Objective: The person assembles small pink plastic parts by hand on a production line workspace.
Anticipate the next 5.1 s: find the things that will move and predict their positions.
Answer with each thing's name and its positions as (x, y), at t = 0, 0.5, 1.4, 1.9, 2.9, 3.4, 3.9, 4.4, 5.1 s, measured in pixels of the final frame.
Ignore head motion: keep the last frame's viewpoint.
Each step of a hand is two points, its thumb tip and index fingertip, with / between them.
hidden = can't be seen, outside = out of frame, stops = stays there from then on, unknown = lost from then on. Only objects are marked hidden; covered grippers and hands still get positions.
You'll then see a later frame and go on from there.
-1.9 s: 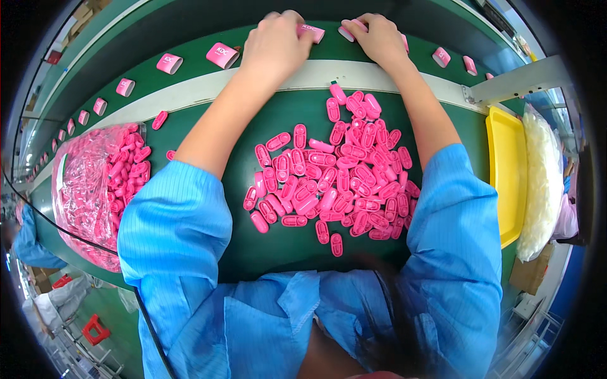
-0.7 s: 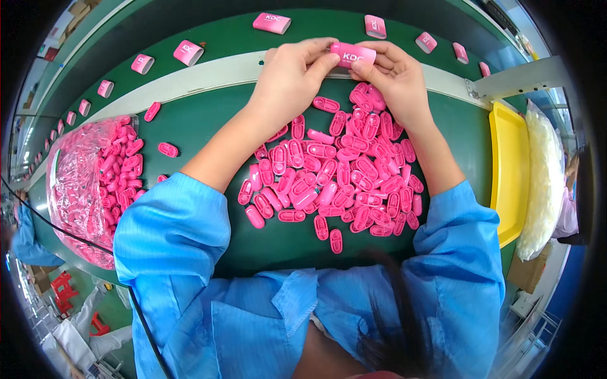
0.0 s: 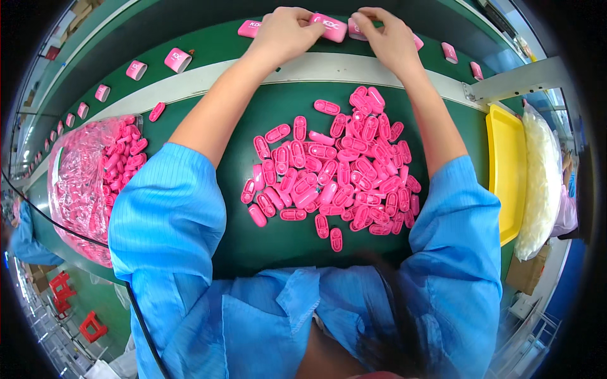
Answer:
pink KDC shell: (328, 27) (161, 59) stops
pink KDC shell: (358, 28) (369, 42) (357, 63) (357, 62) (307, 25) stops
pink KDC shell: (417, 42) (417, 42) (417, 42) (417, 42) (373, 47) (374, 66) (380, 63) (353, 31) (347, 44)
pile of pink oval caps: (337, 171) (337, 171) (337, 171) (337, 171) (337, 171) (359, 147) stops
pink oval cap: (327, 107) (330, 105) (337, 55) (336, 55) hidden hidden hidden hidden hidden
pink oval cap: hidden hidden hidden hidden hidden hidden (318, 71) (327, 46) (327, 41)
left hand: (321, 28)/(311, 18) (322, 106)/(328, 90) (341, 69)/(335, 52) (339, 67)/(336, 52) (307, 209)/(298, 137) (336, 140)/(347, 83) (310, 64)/(299, 55) (329, 42)/(325, 37) (330, 48)/(327, 35)
right hand: (354, 20)/(360, 14) (371, 44)/(374, 34) (362, 69)/(362, 53) (361, 69)/(362, 54) (378, 46)/(377, 38) (375, 70)/(374, 59) (380, 69)/(378, 57) (357, 37)/(353, 27) (353, 51)/(351, 35)

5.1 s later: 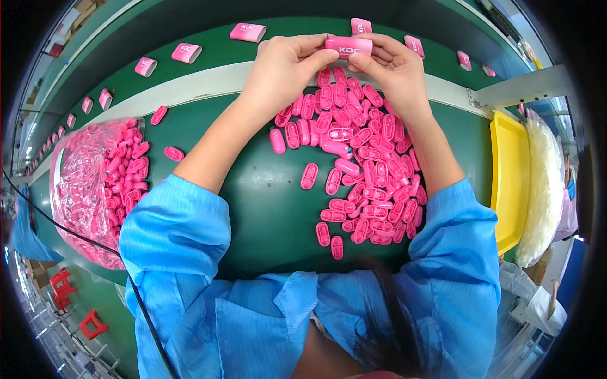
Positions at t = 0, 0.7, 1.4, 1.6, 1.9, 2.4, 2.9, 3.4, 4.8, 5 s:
pink KDC shell: (350, 48) (316, 21) (282, 28) stops
pink KDC shell: (361, 27) (361, 27) (367, 55) (361, 58) (355, 61) (351, 63) (329, 26) (259, 33) stops
pink KDC shell: (414, 45) (414, 45) (414, 45) (414, 45) (414, 45) (414, 45) (414, 45) (377, 49) (359, 51) (345, 31)
pink KDC shell: (464, 60) (464, 60) (464, 60) (464, 60) (464, 60) (464, 60) (464, 60) (464, 60) (464, 60) (437, 49)
pink oval cap: hidden (326, 75) (328, 53) (334, 51) (334, 50) (333, 53) hidden hidden hidden hidden
pink oval cap: hidden hidden hidden hidden hidden hidden (344, 75) hidden (340, 43) hidden
left hand: (333, 52)/(330, 38) (314, 15)/(310, 19) (334, 56)/(332, 45) (336, 55)/(336, 39) (339, 58)/(338, 45) (340, 69)/(336, 54) (319, 21)/(315, 23) (347, 71)/(337, 61) (347, 55)/(338, 43) (331, 28)/(328, 26)
right hand: (356, 55)/(355, 38) (348, 13)/(355, 4) (368, 55)/(362, 45) (360, 61)/(357, 49) (362, 63)/(356, 50) (357, 65)/(357, 47) (355, 18)/(361, 8) (381, 50)/(377, 40) (365, 57)/(365, 40) (370, 25)/(373, 17)

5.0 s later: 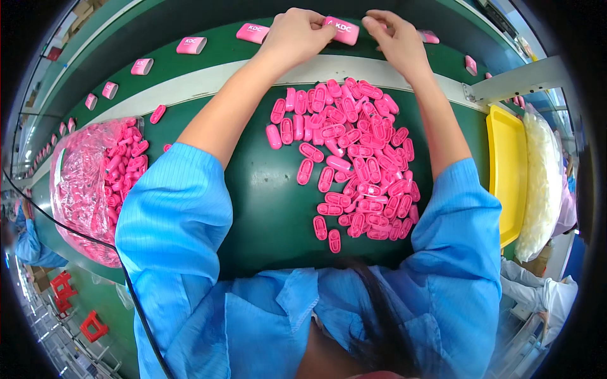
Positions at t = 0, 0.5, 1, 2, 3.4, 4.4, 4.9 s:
pink KDC shell: (341, 30) (214, 47) stops
pink KDC shell: (420, 42) (382, 35) (360, 57) (357, 59) (265, 39) stops
pink KDC shell: (429, 37) (429, 37) (429, 37) (429, 37) (367, 19) (364, 61) (363, 52)
pink oval cap: (334, 89) (342, 93) (335, 51) (334, 53) hidden hidden hidden
left hand: (327, 27)/(325, 26) (330, 94)/(349, 82) (342, 58)/(343, 51) (347, 69)/(339, 51) (372, 98)/(372, 87) (349, 64)/(346, 51) (348, 59)/(341, 46)
right hand: (365, 24)/(369, 17) (383, 33)/(390, 25) (363, 63)/(365, 49) (363, 68)/(362, 53) (363, 20)/(378, 16) (368, 65)/(366, 52) (364, 56)/(365, 45)

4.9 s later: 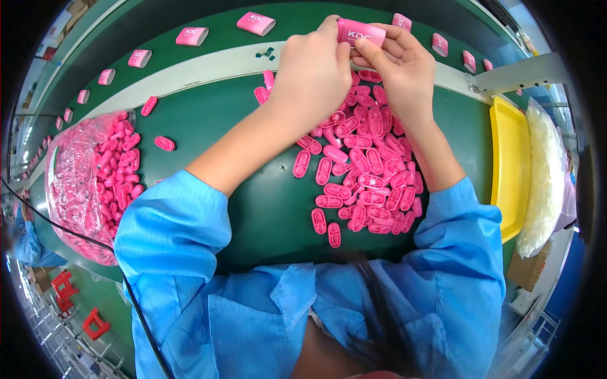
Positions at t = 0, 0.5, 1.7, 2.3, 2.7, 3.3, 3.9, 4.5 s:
pink KDC shell: (361, 34) (341, 22) (267, 20) stops
pink KDC shell: (401, 23) (386, 18) (364, 41) (349, 17) (331, 18) stops
pink KDC shell: (440, 45) (440, 45) (440, 45) (440, 45) (393, 34) (371, 42) (365, 42) (371, 29)
pink oval cap: hidden hidden (339, 68) (339, 68) (339, 68) (336, 32) (343, 37) (351, 21)
left hand: (344, 42)/(336, 29) (346, 30)/(341, 12) (347, 48)/(340, 35) (356, 5)/(348, 4) (318, 65)/(325, 46) (340, 38)/(335, 30) (345, 48)/(341, 32) (355, 28)/(350, 30)
right hand: (361, 39)/(363, 28) (386, 15)/(398, 8) (367, 48)/(368, 33) (389, 6)/(397, 1) (392, 27)/(400, 25) (363, 50)/(359, 37) (365, 51)/(364, 33) (371, 35)/(371, 23)

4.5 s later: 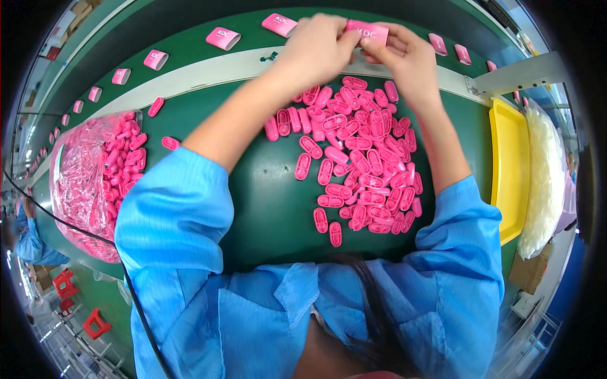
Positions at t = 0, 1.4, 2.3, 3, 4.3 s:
pink KDC shell: (367, 34) (168, 46) stops
pink KDC shell: hidden (357, 43) (347, 47) (349, 50) (239, 33)
pink KDC shell: (437, 44) (437, 44) (437, 44) (437, 44) (355, 40)
pink oval cap: hidden (329, 34) (330, 41) (333, 48) hidden
left hand: (353, 33)/(349, 35) (335, 39)/(336, 34) (335, 51)/(333, 42) (340, 63)/(337, 47) (328, 64)/(322, 52)
right hand: (369, 40)/(369, 28) (361, 49)/(354, 39) (356, 55)/(356, 38) (360, 59)/(358, 43) (360, 44)/(357, 34)

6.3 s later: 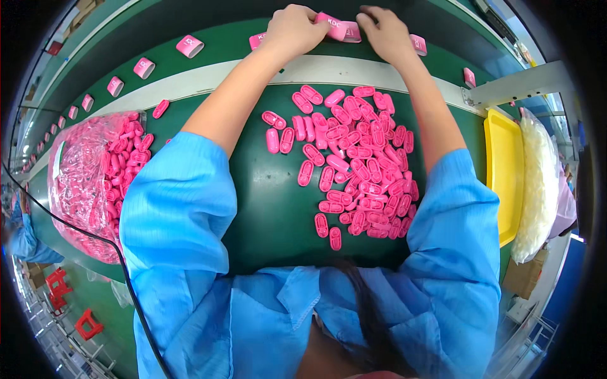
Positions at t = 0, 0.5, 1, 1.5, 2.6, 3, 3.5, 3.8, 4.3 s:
pink KDC shell: (331, 27) (314, 29) stops
pink KDC shell: (351, 31) (373, 50) (357, 62) (358, 64) (348, 51) (317, 30) (304, 30) stops
pink KDC shell: (418, 45) (418, 45) (418, 45) (418, 45) (418, 45) (358, 30) (379, 59) (371, 65) (363, 65)
pink oval cap: (311, 95) (318, 91) (334, 55) (338, 57) (330, 46) hidden hidden hidden hidden
pink oval cap: hidden hidden hidden hidden (337, 95) (337, 95) (334, 71) (332, 56) (343, 57)
left hand: (322, 24)/(317, 21) (317, 92)/(321, 80) (334, 57)/(333, 42) (340, 63)/(336, 51) (338, 57)/(339, 49) (310, 27)/(310, 14) (334, 87)/(336, 80) (336, 58)/(336, 55) (342, 65)/(337, 55)
right hand: (357, 20)/(364, 7) (379, 49)/(378, 43) (360, 68)/(365, 53) (364, 70)/(360, 58) (357, 52)/(354, 45) (351, 29)/(362, 20) (378, 58)/(378, 47) (373, 69)/(366, 59) (367, 70)/(363, 58)

